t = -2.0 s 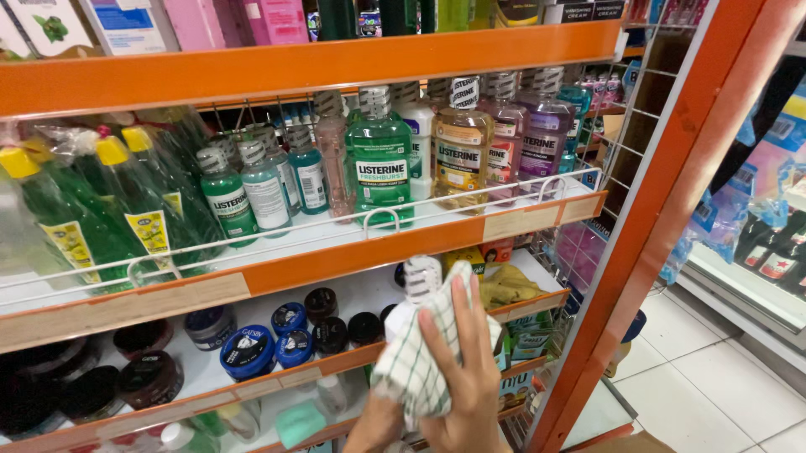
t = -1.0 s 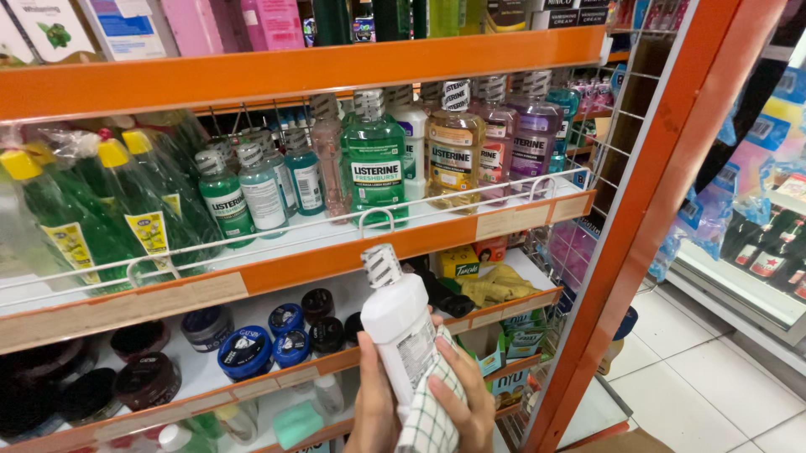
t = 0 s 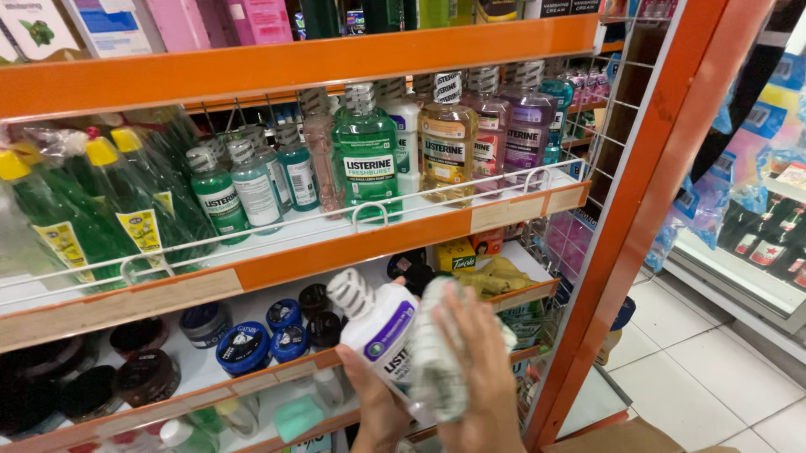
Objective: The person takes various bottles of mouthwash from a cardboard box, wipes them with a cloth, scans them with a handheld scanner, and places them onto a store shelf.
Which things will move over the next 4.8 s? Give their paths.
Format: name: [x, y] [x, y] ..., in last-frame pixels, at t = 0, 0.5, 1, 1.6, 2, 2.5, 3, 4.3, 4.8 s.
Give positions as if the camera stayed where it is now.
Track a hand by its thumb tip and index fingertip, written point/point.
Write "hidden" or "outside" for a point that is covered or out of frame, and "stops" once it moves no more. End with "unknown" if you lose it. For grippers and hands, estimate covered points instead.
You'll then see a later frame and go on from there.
white Listerine mouthwash bottle: [388, 342] [411, 345] [467, 404] [425, 380] [386, 341] [394, 355] [357, 354] [387, 359] [359, 359]
white and green checkered cloth: [438, 352] [421, 368] [493, 305] [445, 345] [399, 403] [481, 377] [478, 354] [485, 349] [529, 283]
left hand: [334, 344]/[390, 289] [396, 358]/[442, 320] [409, 343]/[478, 355] [392, 339]/[436, 328] [319, 328]/[397, 310] [399, 367]/[389, 305] [313, 321]/[323, 305] [393, 332]/[393, 312] [349, 325]/[369, 299]
right hand: [428, 369]/[438, 312] [409, 391]/[439, 329] [510, 313]/[446, 276] [451, 335]/[463, 252] [399, 405]/[387, 374] [438, 399]/[453, 340] [497, 359]/[499, 323] [489, 336]/[470, 312] [569, 263]/[582, 257]

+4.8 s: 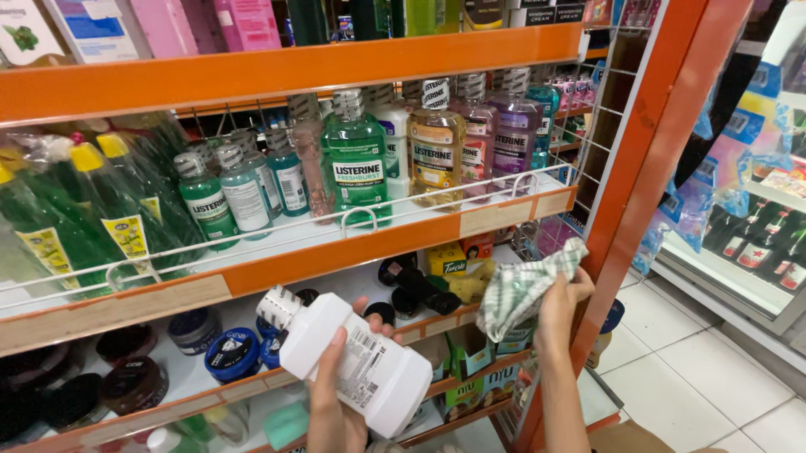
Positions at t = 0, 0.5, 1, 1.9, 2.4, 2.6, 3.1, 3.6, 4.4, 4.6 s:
white Listerine mouthwash bottle: [353, 365] [356, 365] [357, 374] [351, 381] [359, 337] [355, 337] [356, 339] [308, 375] [325, 402] [332, 396]
white and green checkered cloth: [523, 289] [501, 286] [515, 277] stops
black handheld barcode scanner: [419, 283] [419, 283] [405, 281] [565, 322] [499, 416] [484, 419] [481, 425] [433, 291] [406, 278] [401, 278]
left hand: [342, 332]/[363, 305] [331, 329]/[360, 306] [329, 336]/[372, 315] [331, 336]/[377, 325] [380, 296]/[397, 300] [377, 298]/[393, 304] [379, 298]/[395, 306] [307, 336]/[335, 316] [333, 368]/[352, 346] [339, 362]/[359, 341]
right hand: [563, 269]/[576, 264] [506, 254]/[526, 251] [404, 304]/[428, 273] [560, 373]/[535, 309] outside/[484, 394] outside/[476, 376] outside/[477, 401] [443, 324]/[443, 281] [407, 300]/[424, 277] [406, 304]/[418, 272]

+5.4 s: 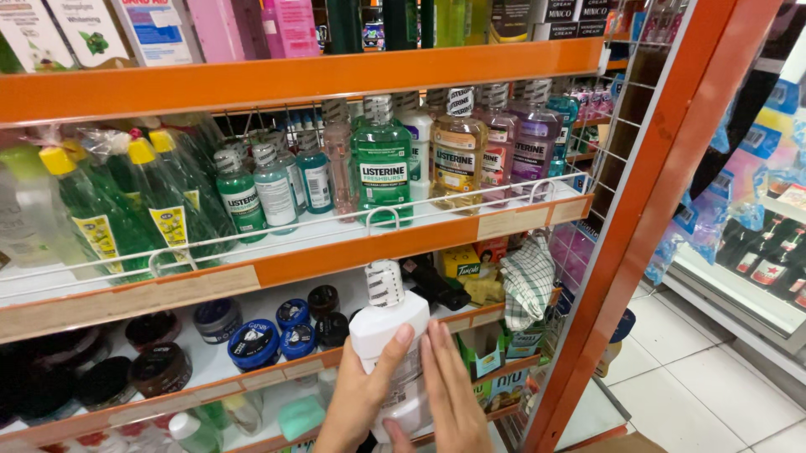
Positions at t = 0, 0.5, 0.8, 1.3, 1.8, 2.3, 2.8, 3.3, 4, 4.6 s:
white Listerine mouthwash bottle: [393, 359] [418, 346] [448, 325] [480, 219] [473, 154] [457, 140] [444, 138] [440, 137] [437, 136] [429, 147]
left hand: [402, 332]/[394, 312] [445, 351]/[428, 319] [465, 355]/[410, 271] [488, 257]/[427, 166] [467, 187]/[429, 122] [455, 173]/[419, 123] [448, 176]/[423, 142] [444, 177]/[423, 151] [431, 160]/[403, 141] [408, 149]/[362, 117]
right hand: [388, 412]/[431, 339] [400, 408]/[443, 352] [453, 369]/[472, 329] [489, 253]/[501, 226] [464, 183]/[477, 166] [452, 173]/[461, 148] [449, 178]/[453, 157] [447, 177]/[453, 155] [440, 172]/[448, 154] [430, 176]/[441, 158]

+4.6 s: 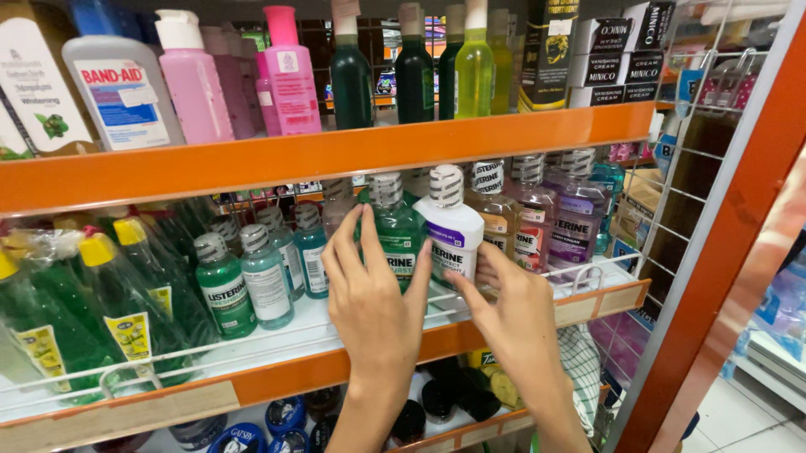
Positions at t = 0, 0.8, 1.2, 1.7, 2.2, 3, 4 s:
left hand: [425, 246]/[367, 212] [424, 249]/[367, 214] [436, 256]/[391, 223] [477, 252]/[455, 213] [459, 254]/[448, 211] [464, 249]/[451, 208] [468, 252]/[453, 216]
right hand: [451, 275]/[465, 251] [450, 272]/[466, 258] [451, 274]/[472, 242] [494, 236]/[517, 195] [574, 215]/[611, 187] [558, 237]/[583, 226] [523, 238]/[542, 230]

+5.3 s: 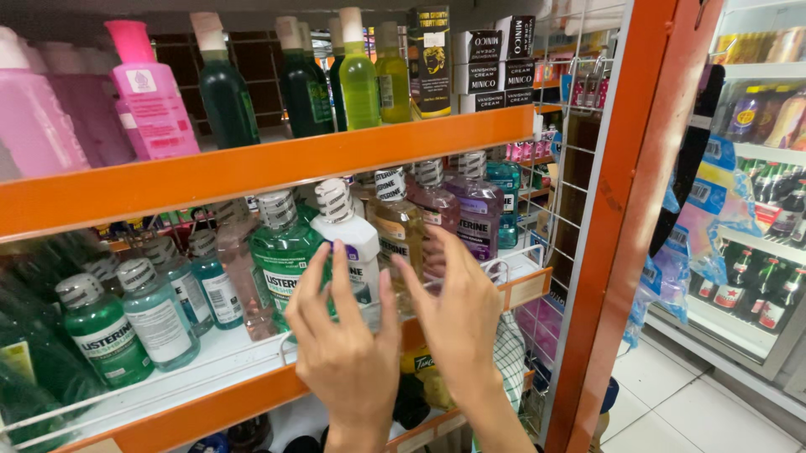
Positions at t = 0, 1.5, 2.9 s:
left hand: [378, 274]/[335, 251] [331, 274]/[268, 227] [341, 296]/[294, 267]
right hand: [398, 262]/[431, 232] [339, 258]/[350, 205] [419, 253]/[434, 219]

